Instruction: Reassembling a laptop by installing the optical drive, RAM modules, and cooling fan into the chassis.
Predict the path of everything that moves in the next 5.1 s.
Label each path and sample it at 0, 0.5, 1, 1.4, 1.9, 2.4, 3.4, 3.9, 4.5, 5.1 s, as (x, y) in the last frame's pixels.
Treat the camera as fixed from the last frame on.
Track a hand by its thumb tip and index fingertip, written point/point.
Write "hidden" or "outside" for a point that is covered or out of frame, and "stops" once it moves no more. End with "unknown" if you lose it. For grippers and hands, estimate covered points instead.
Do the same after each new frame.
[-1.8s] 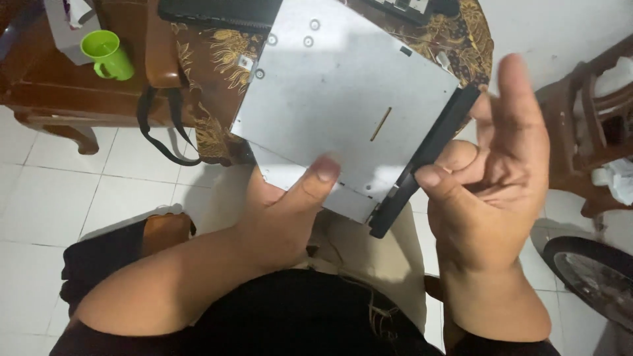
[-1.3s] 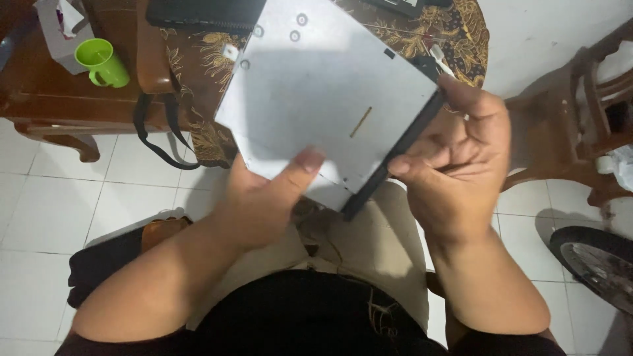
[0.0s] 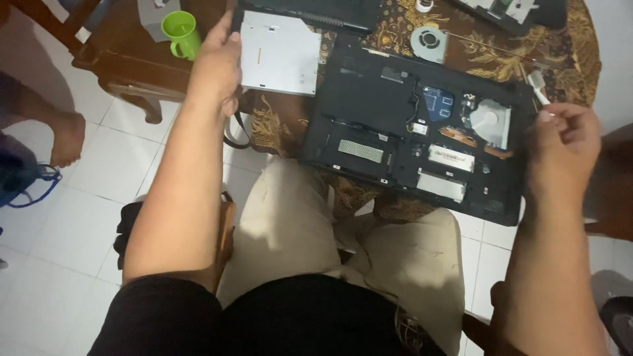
silver optical drive: (279, 53) (291, 67) (297, 73) (315, 73) (330, 64) hidden hidden hidden hidden hidden
black open laptop chassis: (417, 131) (413, 133) (412, 137) (411, 133) (410, 132) (410, 127) stops
green RAM module: hidden hidden hidden hidden hidden hidden hidden (484, 77) (448, 159) (441, 158)
left hand: (236, 35)/(229, 12) (252, 47)/(246, 28) (287, 59)/(262, 30) (318, 70)/(301, 60) (338, 79)/(318, 89) (344, 81)/(324, 83) (340, 79)/(322, 72) (339, 85)/(331, 73) (338, 85)/(335, 68) (339, 86)/(337, 66)
right hand: (544, 118)/(549, 111) (525, 123)/(542, 104) (515, 127)/(536, 102) (512, 126)/(530, 101) (522, 126)/(536, 102) (522, 123)/(536, 101) outside (499, 70)/(511, 72) (460, 148)/(454, 146) (465, 169)/(447, 147)

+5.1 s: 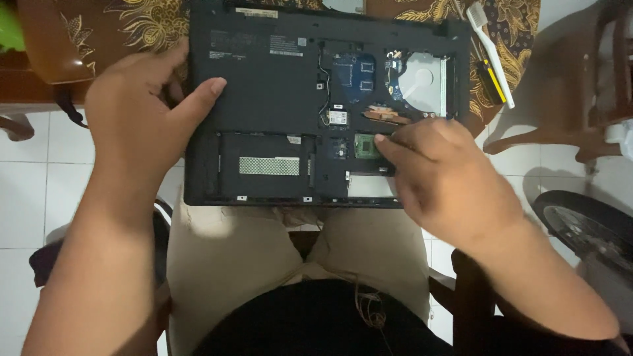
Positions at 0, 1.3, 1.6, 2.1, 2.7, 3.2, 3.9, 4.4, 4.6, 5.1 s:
green RAM module: (374, 146) (393, 152) (382, 170) stops
black laptop cover panel: hidden hidden hidden outside outside outside (525, 66) outside outside outside
left hand: (219, 82)/(208, 51) (215, 82)/(198, 45) (215, 81)/(199, 40) (210, 83)/(195, 63) (210, 83)/(191, 51) (201, 76)/(187, 41) (170, 84)/(166, 10) (215, 100)/(183, 34) (220, 99)/(186, 34) (222, 100)/(188, 35)
right hand: (401, 163)/(376, 140) (449, 173)/(406, 146) (456, 95)/(439, 79) outside outside outside (608, 167)/(621, 167) outside outside outside

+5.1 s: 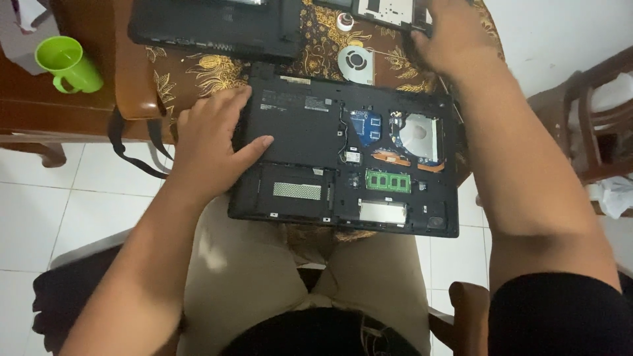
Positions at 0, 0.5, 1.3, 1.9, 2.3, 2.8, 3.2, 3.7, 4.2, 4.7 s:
black open laptop chassis: (346, 153) (346, 153) (346, 153) (334, 149) (329, 150) (326, 153) (325, 152) (322, 151) (330, 154) (330, 154)
silver cooling fan: (356, 64) (356, 61) (518, 75) (448, 114) (466, 105) (419, 144) (409, 145) (408, 143) (404, 143) (403, 143)
black laptop cover panel: (381, 12) (410, 23) (410, 23) (410, 23) hidden hidden hidden hidden hidden hidden
left hand: (270, 135)/(250, 89) (274, 136)/(254, 89) (273, 135)/(253, 90) (255, 147)/(236, 74) (250, 148)/(242, 76) (248, 152)/(238, 79) (248, 151)/(235, 81) (247, 150)/(237, 80) (337, 166)/(342, 102) (408, 165)/(394, 143)
right hand: (415, 35)/(421, 8) (343, 78)/(366, 42) (528, 89)/(529, 56) (444, 138)/(459, 92) (466, 126)/(471, 91) (409, 162)/(431, 127) (401, 161)/(408, 133) (408, 167)/(400, 139) (430, 173)/(423, 126) (431, 174)/(432, 121)

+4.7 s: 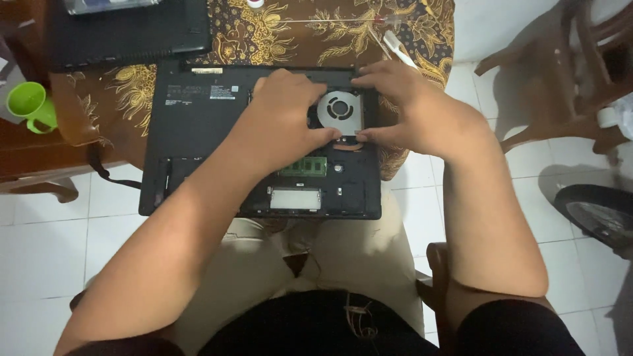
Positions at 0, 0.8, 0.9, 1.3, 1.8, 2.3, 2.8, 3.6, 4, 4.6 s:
left hand: (339, 135)/(322, 115) (334, 135)/(327, 98) (335, 132)/(327, 96) (336, 113)/(328, 99) (319, 93)/(318, 94) (322, 102)/(316, 111) (322, 101)/(315, 106) (336, 128)/(310, 107) (337, 129)/(314, 100) (332, 131)/(316, 101)
right hand: (364, 140)/(354, 82) (361, 136)/(359, 85) (362, 136)/(359, 86) (356, 140)/(359, 89) (353, 136)/(353, 88) (356, 139)/(355, 98) (356, 135)/(353, 88) stops

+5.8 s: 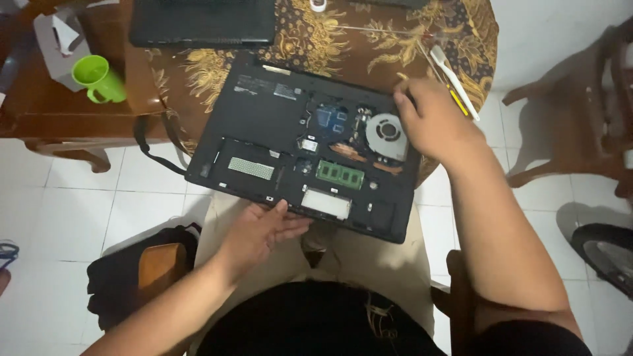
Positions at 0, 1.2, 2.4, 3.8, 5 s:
black open laptop chassis: (309, 148) (328, 138) (324, 128) (319, 136) (313, 141)
silver cooling fan: (387, 135) (387, 135) (343, 191) stops
left hand: (281, 206)/(291, 214) (254, 120)/(262, 125) (312, 237)/(309, 155) (315, 235)/(309, 158) (331, 224)/(331, 162)
right hand: (398, 97)/(396, 99) (391, 202)/(397, 196) (331, 217)/(337, 163) (322, 217)/(329, 168) (350, 196)/(348, 162)

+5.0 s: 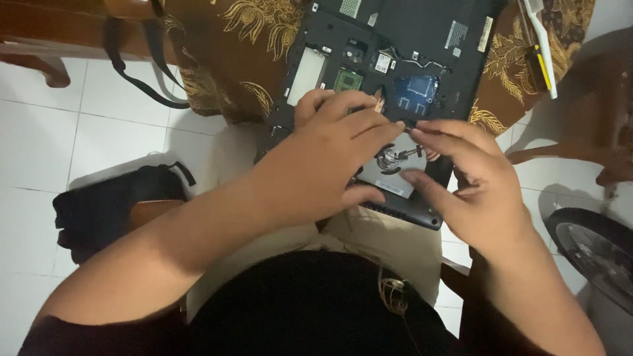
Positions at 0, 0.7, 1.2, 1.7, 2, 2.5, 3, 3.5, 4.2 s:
silver cooling fan: (393, 163) (393, 163) (398, 168) (423, 211) (416, 194) (404, 160) (396, 162) stops
left hand: (381, 206)/(397, 130) (379, 188)/(395, 130) (380, 197)/(393, 115) (398, 225)/(433, 156) (390, 220)/(413, 145) (361, 212)/(379, 134) (361, 209)/(372, 131) (371, 192)/(377, 128) (386, 198)/(389, 132)
right hand: (407, 175)/(417, 134) (398, 185)/(402, 129) (415, 165)/(413, 127) (451, 185)/(451, 185) (459, 160)/(437, 165) (431, 141)/(430, 128) (424, 137)/(422, 139) (413, 143)/(409, 141) (400, 209)/(421, 130)

